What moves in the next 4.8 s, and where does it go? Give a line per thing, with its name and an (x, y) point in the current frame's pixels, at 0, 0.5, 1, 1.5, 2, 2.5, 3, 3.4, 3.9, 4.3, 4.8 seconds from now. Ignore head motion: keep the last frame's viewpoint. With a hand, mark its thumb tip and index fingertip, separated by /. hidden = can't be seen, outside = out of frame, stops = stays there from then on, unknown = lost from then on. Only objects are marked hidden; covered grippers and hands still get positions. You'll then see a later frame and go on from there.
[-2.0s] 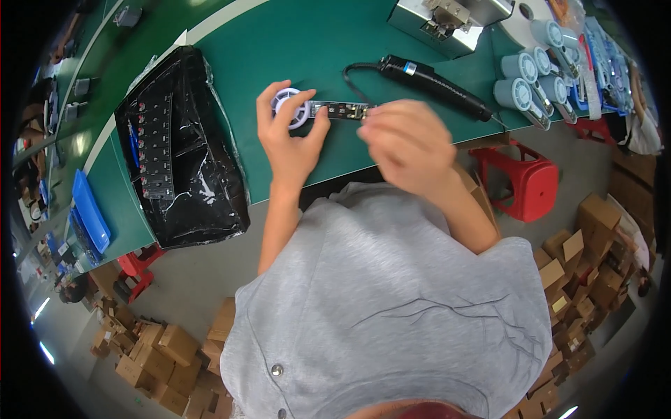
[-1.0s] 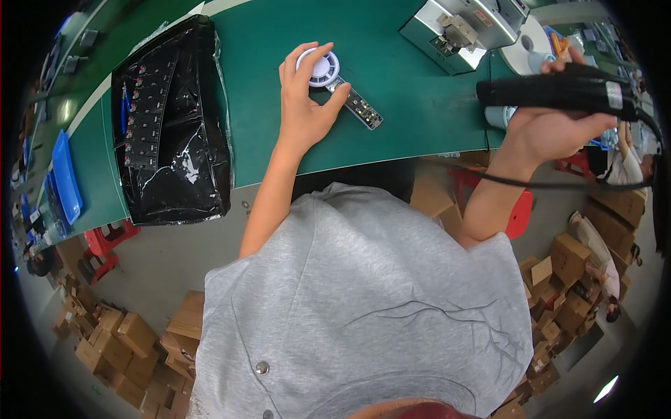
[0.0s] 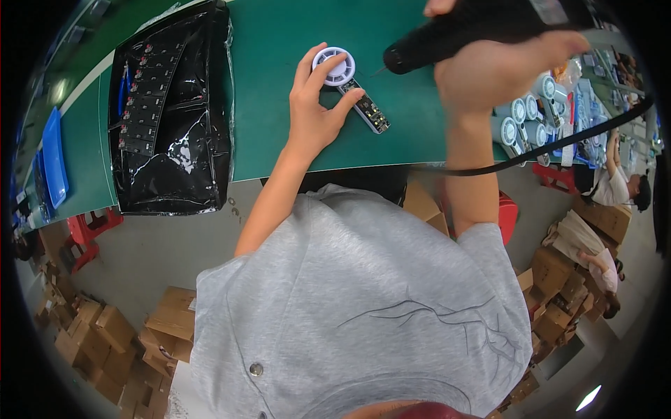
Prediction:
black corded electric screwdriver: (482, 25) (430, 20) (427, 24) (441, 32) (536, 38) (528, 99) (505, 117) (498, 116) (494, 129) (523, 114) (515, 44)
left hand: (361, 92)/(344, 57) (360, 90)/(352, 60) (360, 90)/(349, 62) (360, 91)/(351, 63) (370, 115)/(355, 62) (376, 120)/(363, 62) unknown
right hand: (586, 44)/outside (549, 41)/outside (544, 50)/outside (516, 55)/outside (622, 63)/(563, 2) (599, 169)/(559, 62) (570, 182)/(533, 74) (565, 186)/(533, 78) (556, 198)/(531, 86) (594, 193)/(557, 78) (583, 51)/(562, 20)

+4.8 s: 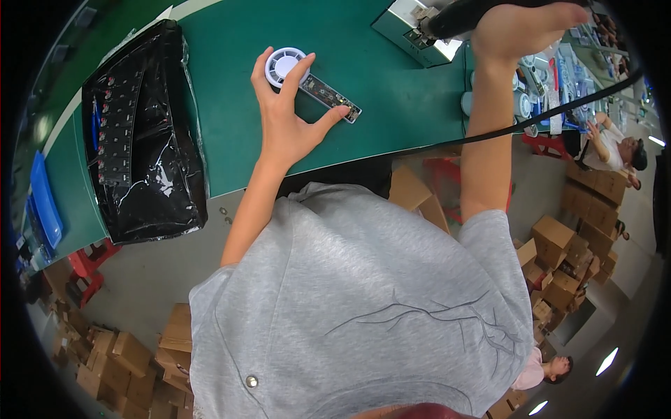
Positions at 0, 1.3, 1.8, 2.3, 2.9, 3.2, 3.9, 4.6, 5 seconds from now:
black corded electric screwdriver: (482, 13) (460, 113) (450, 139) (514, 4) (484, 21) (429, 23) (394, 10) (424, 18) (420, 29)
left hand: (343, 110)/(318, 57) (341, 110)/(321, 60) (342, 111)/(321, 60) (341, 109)/(319, 60) (329, 96)/(300, 49) (326, 94)/(296, 51) (330, 94)/(300, 51) (320, 91)/(305, 83) (325, 94)/(315, 89)
right hand: (559, 12)/outside (543, 190)/(494, 51) (519, 217)/(462, 87) (616, 48)/outside (592, 64)/outside (559, 77)/outside (494, 31)/outside (544, 67)/outside (549, 71)/outside

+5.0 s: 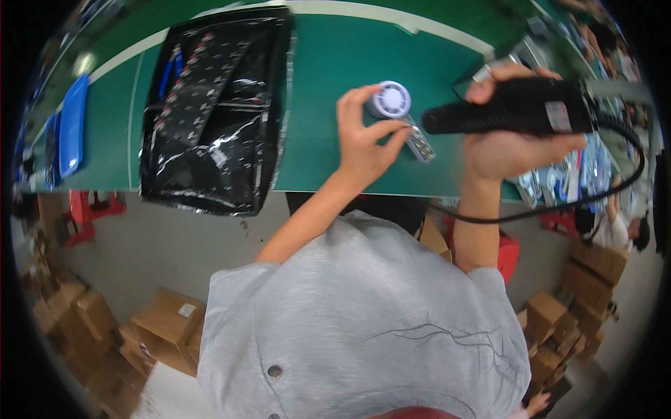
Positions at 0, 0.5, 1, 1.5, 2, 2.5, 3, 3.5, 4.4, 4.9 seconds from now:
black corded electric screwdriver: (512, 108) (576, 158) (565, 190) (524, 235) (549, 217) (550, 193) (526, 136) (499, 97) (495, 105) (493, 107)
left hand: (405, 132)/(401, 125) (437, 152)/(419, 155) (403, 163)/(397, 165) (424, 175)/(416, 169) (437, 169)/(431, 164) (434, 160)/(427, 156) (406, 137)/(390, 101) (407, 134)/(385, 89) stops

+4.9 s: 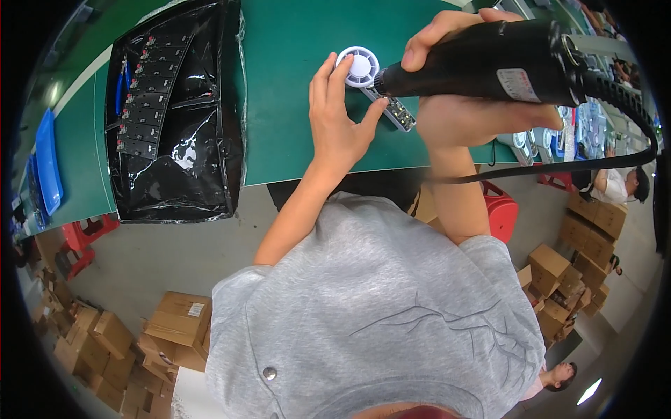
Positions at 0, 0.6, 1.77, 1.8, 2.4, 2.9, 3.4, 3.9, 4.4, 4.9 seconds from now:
black corded electric screwdriver: (482, 66) (473, 85) (465, 123) (465, 123) (463, 123) (453, 118) (468, 116) (472, 115) (470, 113) (473, 124)
lavender handheld fan with exposed circuit board: (372, 88) (366, 85) (354, 86) (354, 85) outside outside hidden hidden hidden outside
left hand: (382, 102)/(353, 58) (380, 103)/(353, 57) (382, 108)/(377, 92) (383, 109)/(378, 92) outside outside (541, 278)/(552, 289) (501, 302)/(510, 307) (512, 301)/(518, 302) outside/(393, 2)
right hand: (556, 162)/(491, 10) (541, 166)/(452, 16) (461, 123)/(469, 116) (460, 123)/(468, 116) (457, 123)/(463, 120) (454, 116)/(454, 121) (468, 116)/(467, 117) (472, 111)/(470, 119) (470, 110)/(469, 122) (470, 117)/(470, 121)

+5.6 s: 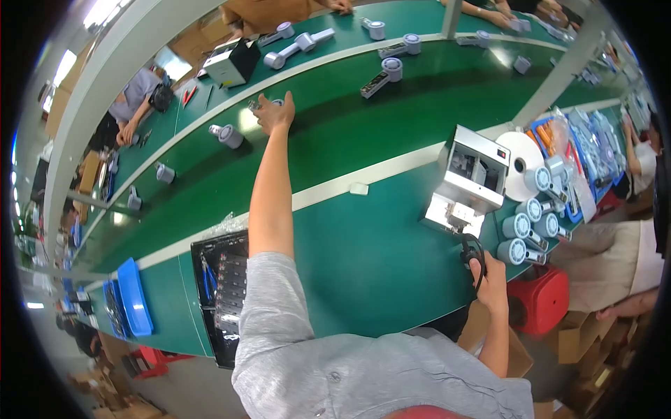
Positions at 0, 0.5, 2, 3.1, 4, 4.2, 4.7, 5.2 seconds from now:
lavender handheld fan with exposed circuit board: (267, 106) (280, 127) (378, 275) stops
left hand: (287, 96)/(259, 96) (289, 132)/(280, 118) (383, 287)/(378, 273) outside (404, 378)/(412, 370) (377, 293)/(379, 280) (390, 284)/(385, 268) (383, 280)/(375, 268)

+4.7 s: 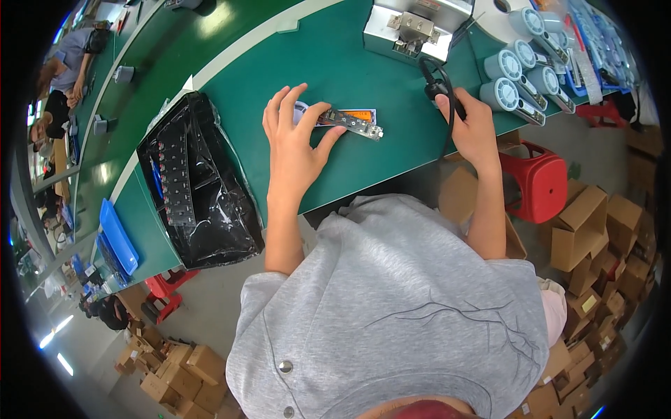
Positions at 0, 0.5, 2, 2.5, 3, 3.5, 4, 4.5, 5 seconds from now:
black corded electric screwdriver: (445, 98) (443, 99) (519, 91) (495, 80) (453, 93) (450, 96) (453, 96) (458, 17) (422, 28)
lavender handheld fan with exposed circuit board: (323, 116) (324, 117) (331, 102) (331, 102) (327, 112) (326, 115) (335, 109) (345, 105) (368, 106)
left hand: (339, 129)/(327, 108) (329, 124)/(315, 110) (498, 273)/(512, 257) (430, 195)/(431, 184) (334, 123)/(331, 105) (325, 119)/(321, 111) (335, 113)/(334, 101) (347, 107)/(337, 81) (371, 114)/(369, 81)
right hand: (436, 96)/(449, 108) (435, 97)/(446, 106) (513, 43)/(509, 47) (497, 66)/(494, 67) (441, 90)/(454, 102) (441, 93)/(450, 105) (443, 96)/(450, 111) unknown

